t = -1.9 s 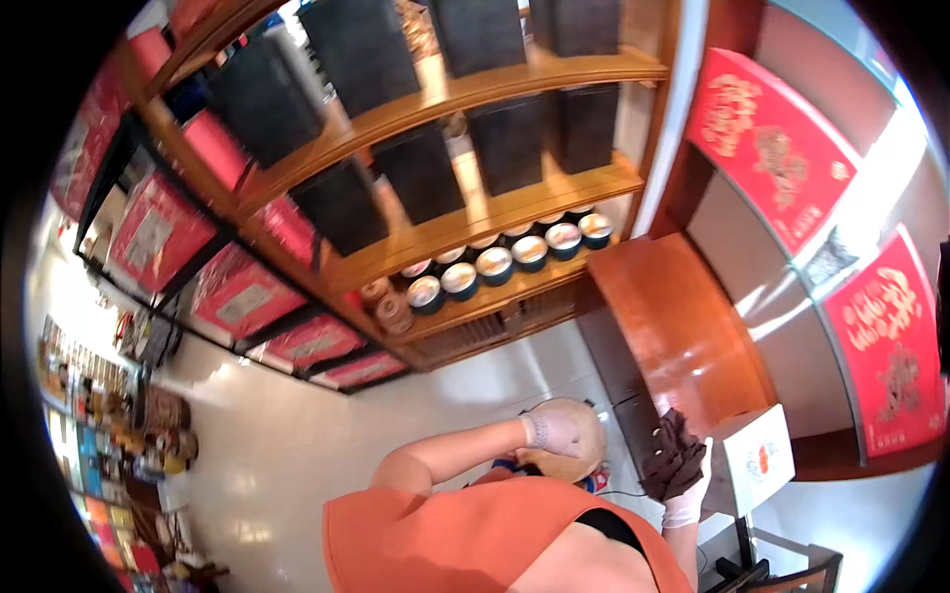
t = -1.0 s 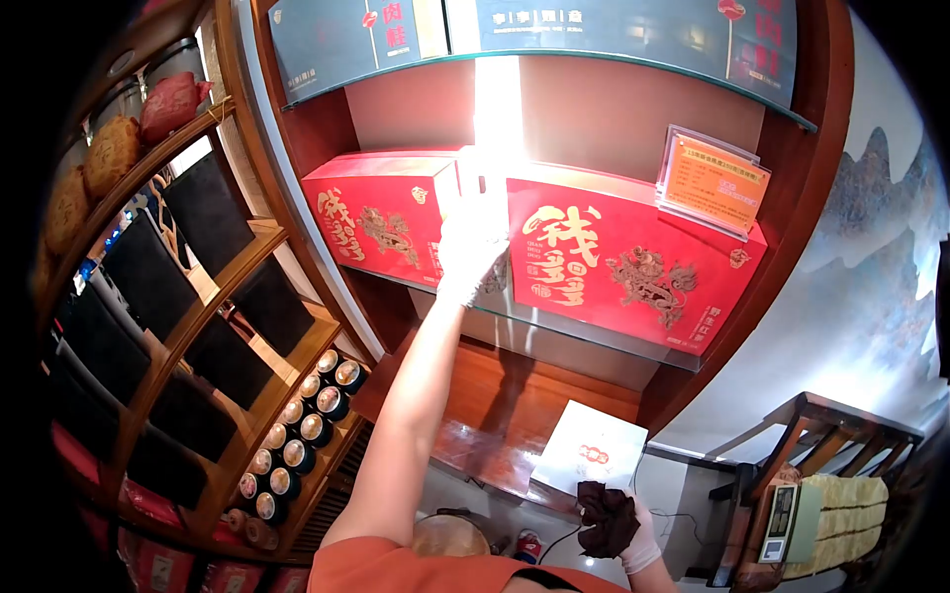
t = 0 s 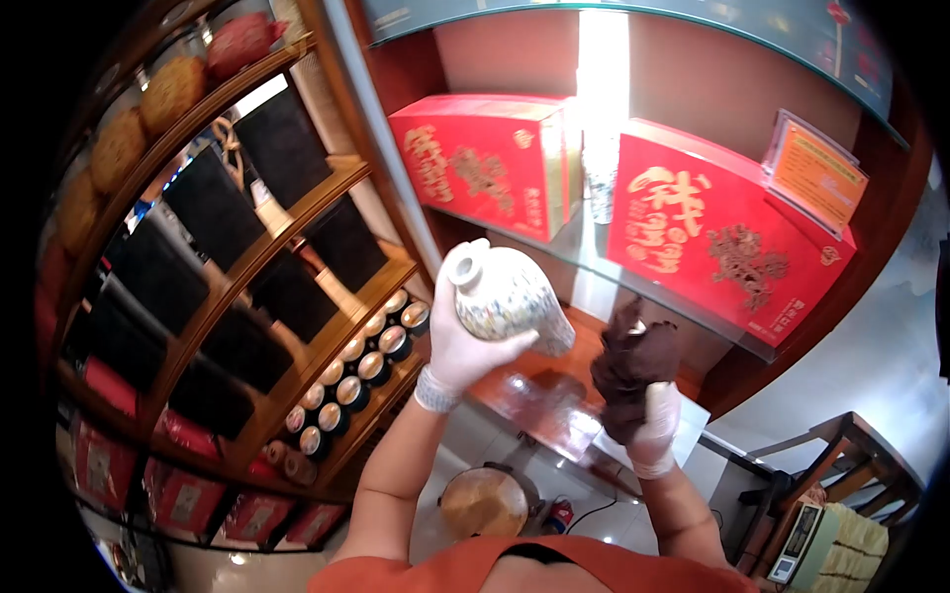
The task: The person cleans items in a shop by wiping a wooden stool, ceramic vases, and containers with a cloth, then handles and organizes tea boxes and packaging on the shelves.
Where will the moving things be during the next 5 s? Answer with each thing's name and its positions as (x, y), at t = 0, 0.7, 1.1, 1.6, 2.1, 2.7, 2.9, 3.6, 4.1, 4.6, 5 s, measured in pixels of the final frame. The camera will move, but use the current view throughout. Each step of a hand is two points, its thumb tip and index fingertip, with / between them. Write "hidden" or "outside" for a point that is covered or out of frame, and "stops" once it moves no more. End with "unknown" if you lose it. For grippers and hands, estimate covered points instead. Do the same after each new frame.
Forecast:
dark brown cloth: (634, 371) (240, 543) (221, 581) outside (157, 587) hidden hidden hidden hidden hidden hidden
floral ceramic vase: (509, 299) (212, 563) (200, 588) outside outside hidden hidden hidden hidden outside hidden
left hand: (533, 337)/(473, 248) (217, 592)/(190, 531) outside/(175, 569) outside/(191, 571) outside unknown
right hand: (642, 388)/(619, 350) (207, 518)/(214, 514) outside/(221, 586) outside (146, 576)/(151, 588) unknown

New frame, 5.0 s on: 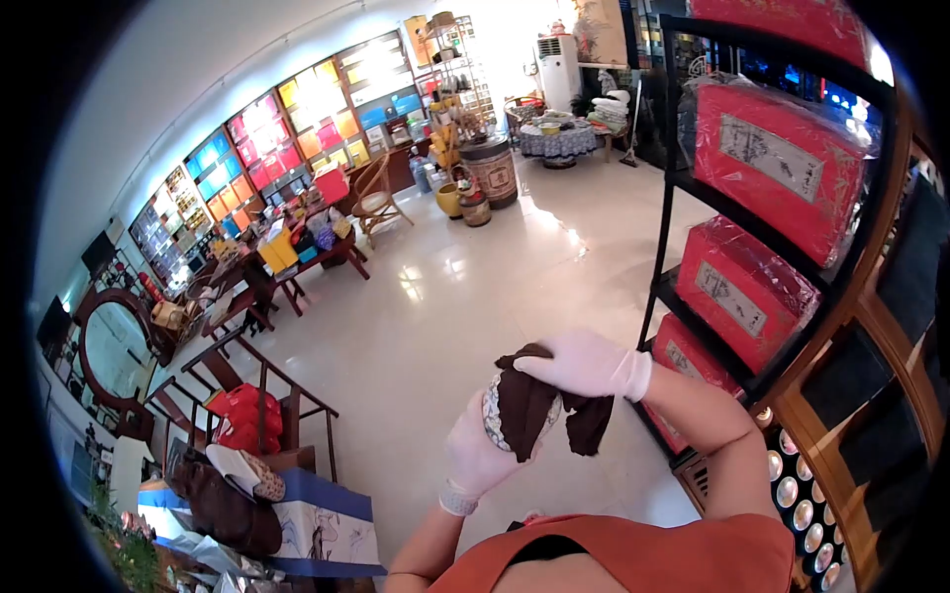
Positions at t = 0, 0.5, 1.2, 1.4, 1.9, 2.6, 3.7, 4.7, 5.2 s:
dark brown cloth: (534, 403) (465, 391) (420, 358) (452, 437) (461, 440) (679, 307) hidden hidden hidden
floral ceramic vase: (502, 415) (493, 446) (450, 424) (398, 389) (425, 360) (580, 390) (829, 565) hidden hidden
left hand: (536, 443)/(492, 391) (496, 419)/(477, 376) (403, 429)/(440, 372) (373, 416)/(433, 358) (432, 383)/(416, 349) (548, 354)/(616, 335) (854, 538)/(831, 579) unknown
right hand: (525, 364)/(538, 364) (480, 432)/(446, 387) (445, 387)/(407, 355) (480, 479)/(448, 469) (462, 418)/(463, 382) (603, 345)/(592, 312) unknown

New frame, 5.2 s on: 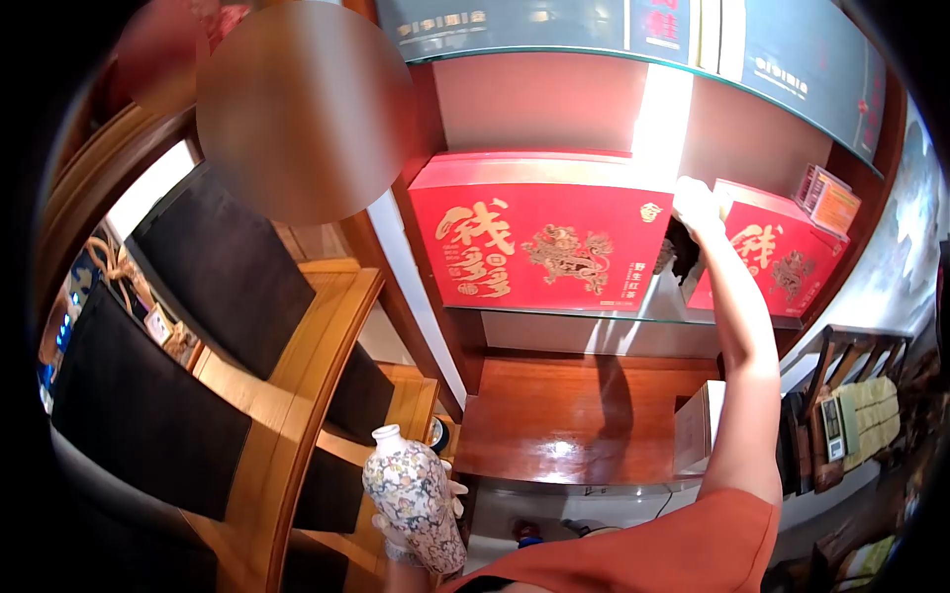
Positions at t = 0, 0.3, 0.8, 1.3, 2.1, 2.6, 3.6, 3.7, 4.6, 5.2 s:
dark brown cloth: (681, 249) (725, 307) outside hidden hidden hidden hidden hidden hidden hidden
floral ceramic vase: (413, 497) (392, 557) hidden hidden hidden hidden hidden hidden hidden hidden
floral ceramic vase: (667, 249) (686, 295) outside hidden hidden hidden hidden hidden hidden hidden
left hand: (370, 522)/(437, 466) outside/(405, 529) unknown
right hand: (668, 191)/(677, 195) (720, 245)/(732, 243) outside unknown

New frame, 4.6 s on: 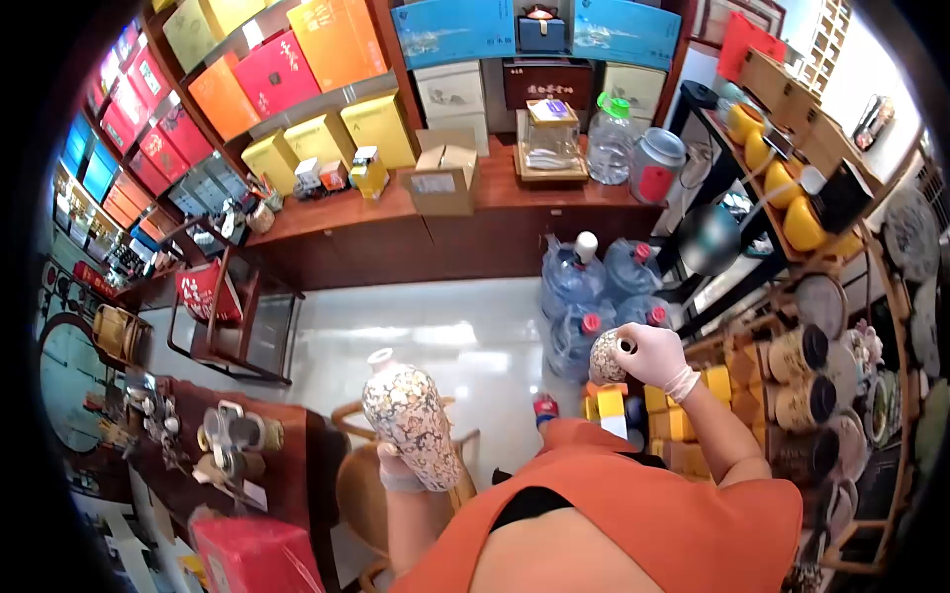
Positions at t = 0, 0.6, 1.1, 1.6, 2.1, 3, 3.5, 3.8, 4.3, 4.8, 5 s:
dark brown cloth: hidden hidden hidden hidden hidden hidden hidden hidden (514, 131) (507, 156) (506, 88)
floral ceramic vase: (410, 420) (375, 195) (435, 123) (488, 102) (492, 120) (496, 127) stops
floral ceramic vase: (610, 356) (495, 159) (488, 150) (490, 149) (491, 148) (491, 148) (491, 148) (491, 148) (491, 148) (491, 149) (479, 108)
brown cardboard box: (444, 175) (444, 175) (444, 175) (444, 175) (444, 175) (445, 177) (419, 165) (406, 161) (415, 158) stops
left hand: (391, 448)/(422, 385) (357, 178)/(383, 176) (439, 117)/(434, 115) (489, 109)/(481, 95) (412, 159)/(397, 160) (414, 193)/(416, 201) (393, 197)/(395, 201) (377, 201)/(379, 205) (482, 159)/(467, 151) (496, 167)/(494, 151) (481, 120)/(481, 118)
right hand: (616, 347)/(620, 335) (496, 153)/(502, 153) (487, 151)/(494, 149) (488, 77)/(493, 77) (492, 107)/(498, 107) (492, 117)/(501, 111) (439, 129)/(441, 133) (417, 126)/(422, 123) (525, 125)/(519, 123) (507, 147)/(503, 146) (515, 79)/(507, 83)

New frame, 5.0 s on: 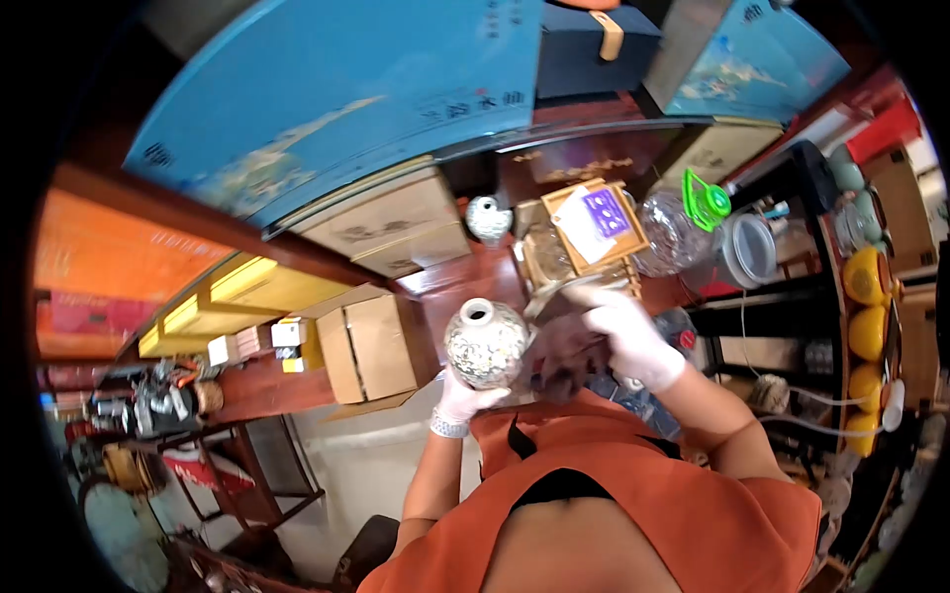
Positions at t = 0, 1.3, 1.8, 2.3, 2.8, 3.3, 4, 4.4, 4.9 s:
dark brown cloth: (567, 353) (566, 292) (599, 332) (632, 274) (574, 319) (517, 401) hidden hidden hidden
floral ceramic vase: (485, 344) (536, 400) (542, 423) (567, 386) (511, 380) (424, 382) (475, 394) (508, 374) (558, 354)
left hand: (506, 394)/(485, 330) (549, 458)/(515, 352) (536, 484)/(522, 377) (566, 418)/(516, 345) (524, 455)/(500, 344) (420, 442)/(419, 341) (463, 435)/(476, 369) (490, 405)/(503, 356) (543, 384)/(552, 339)
right hand: (589, 316)/(554, 295) (613, 209)/(525, 245) (639, 235)/(559, 284) (625, 300)/(569, 271) (588, 407)/(548, 409) (550, 391)/(529, 364) (632, 296)/(626, 294) (622, 294)/(620, 295) (618, 299)/(618, 300)

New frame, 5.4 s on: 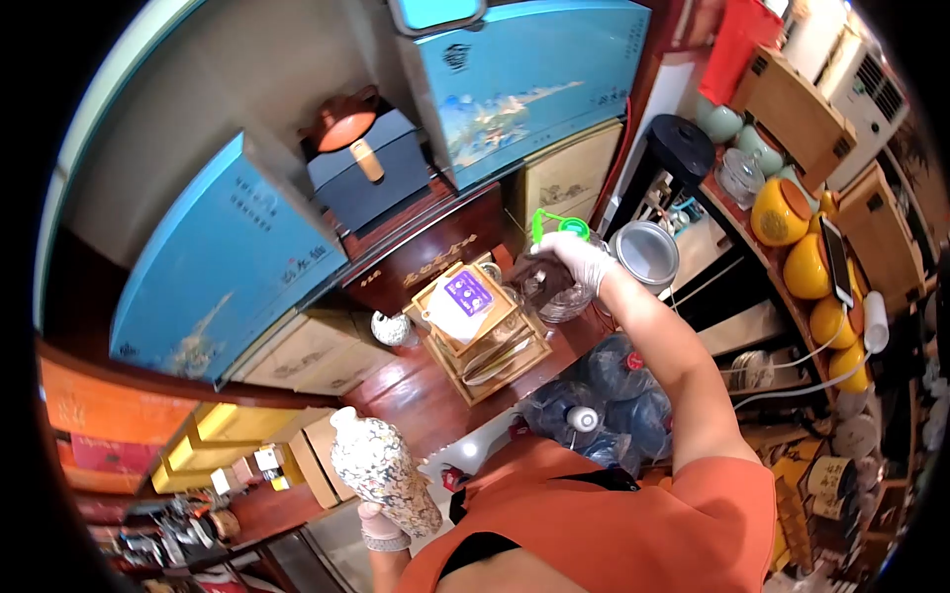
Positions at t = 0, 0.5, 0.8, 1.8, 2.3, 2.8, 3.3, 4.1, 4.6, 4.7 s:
dark brown cloth: (537, 276) (587, 238) (651, 252) (569, 562) (587, 544) (592, 535) (610, 476) hidden hidden hidden
floral ceramic vase: (382, 470) (363, 502) (358, 494) (391, 521) (502, 515) (540, 501) (540, 465) (545, 268) (515, 254) (514, 253)
clear plastic jug with green cap: (560, 274) (556, 260) (576, 263) (568, 522) (603, 524) (605, 512) (605, 512) hidden hidden hidden
left hand: (371, 505)/(396, 452) (357, 533)/(384, 489) (349, 529)/(376, 477) (364, 540)/(410, 510) (509, 517)/(508, 506) (537, 526)/(538, 486) (529, 508)/(528, 438) (442, 403)/(425, 375) (432, 400)/(415, 371) (432, 401)/(415, 373)
right hand: (535, 243)/(529, 251) (578, 191)/(567, 209) (644, 183)/(625, 211) (576, 544)/(570, 545) (598, 532)/(591, 533) (600, 520)/(601, 525) (597, 482)/(601, 428) (548, 278)/(561, 276) (508, 257)/(525, 260) (506, 256)/(524, 260)

